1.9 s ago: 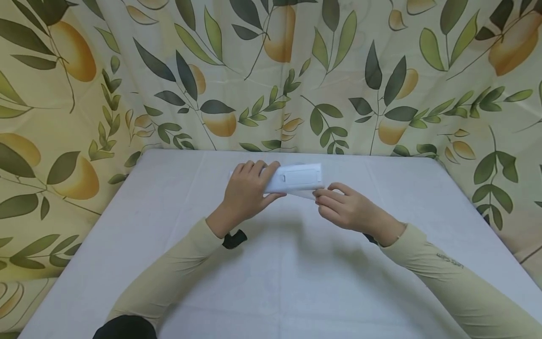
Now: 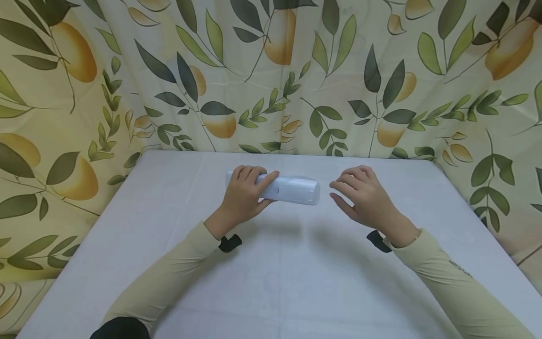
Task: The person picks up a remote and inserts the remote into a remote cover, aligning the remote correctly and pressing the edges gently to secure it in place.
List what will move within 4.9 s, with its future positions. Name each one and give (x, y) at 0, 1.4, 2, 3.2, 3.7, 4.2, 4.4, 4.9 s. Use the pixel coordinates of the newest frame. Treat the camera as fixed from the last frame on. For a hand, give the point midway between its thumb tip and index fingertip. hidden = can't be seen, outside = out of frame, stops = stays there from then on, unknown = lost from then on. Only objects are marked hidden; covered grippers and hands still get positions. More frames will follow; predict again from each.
white remote control: (274, 186) (278, 198) (287, 204) (285, 211) (283, 210) (281, 207) stops
clear silicone remote cover: (274, 187) (279, 199) (288, 204) (286, 211) (284, 210) (282, 207) stops
left hand: (285, 186) (289, 199) (299, 206) (296, 211) (296, 210) (294, 209) stops
right hand: (340, 190) (319, 209) (330, 211) (319, 225) (320, 214) (320, 214) (318, 212) (323, 219)

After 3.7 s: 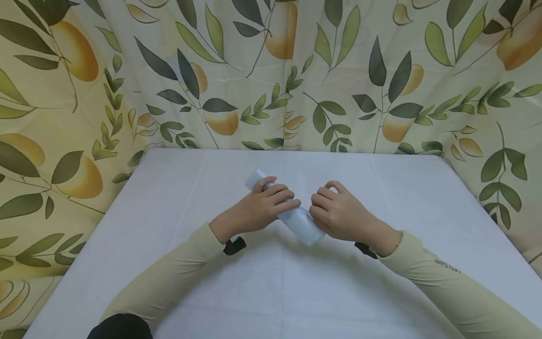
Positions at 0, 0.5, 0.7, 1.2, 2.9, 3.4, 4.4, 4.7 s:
white remote control: (285, 208) (283, 205) (284, 205) (280, 203) (277, 198) (283, 198) (291, 190) (289, 191)
clear silicone remote cover: (286, 208) (284, 205) (286, 205) (282, 203) (278, 199) (283, 198) (291, 190) (289, 191)
left hand: (299, 208) (297, 207) (297, 209) (294, 205) (295, 200) (298, 196) (311, 201) (306, 201)
right hand: (323, 212) (323, 212) (321, 210) (326, 217) (323, 205) (319, 201) (323, 194) (320, 195)

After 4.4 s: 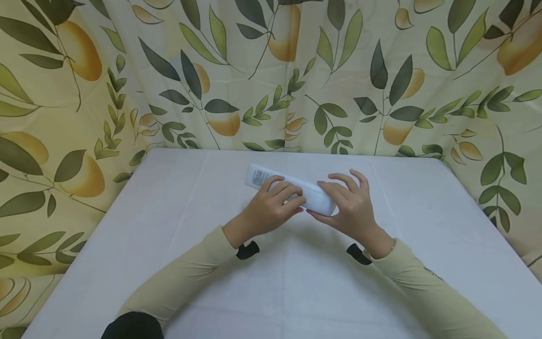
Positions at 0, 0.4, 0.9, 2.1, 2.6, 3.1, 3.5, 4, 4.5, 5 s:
white remote control: (292, 191) (290, 191) (289, 194) (302, 186) (301, 193) (304, 193) (293, 188) (290, 190) (293, 182) (295, 173)
clear silicone remote cover: (292, 191) (290, 191) (289, 194) (302, 186) (301, 193) (304, 193) (293, 188) (290, 190) (293, 182) (295, 173)
left hand: (312, 202) (307, 202) (296, 189) (282, 176) (281, 187) (289, 188) (304, 187) (303, 191) (292, 178) (278, 164)
right hand: (324, 195) (321, 196) (322, 196) (334, 192) (332, 198) (332, 196) (322, 189) (323, 189) (331, 185) (332, 185)

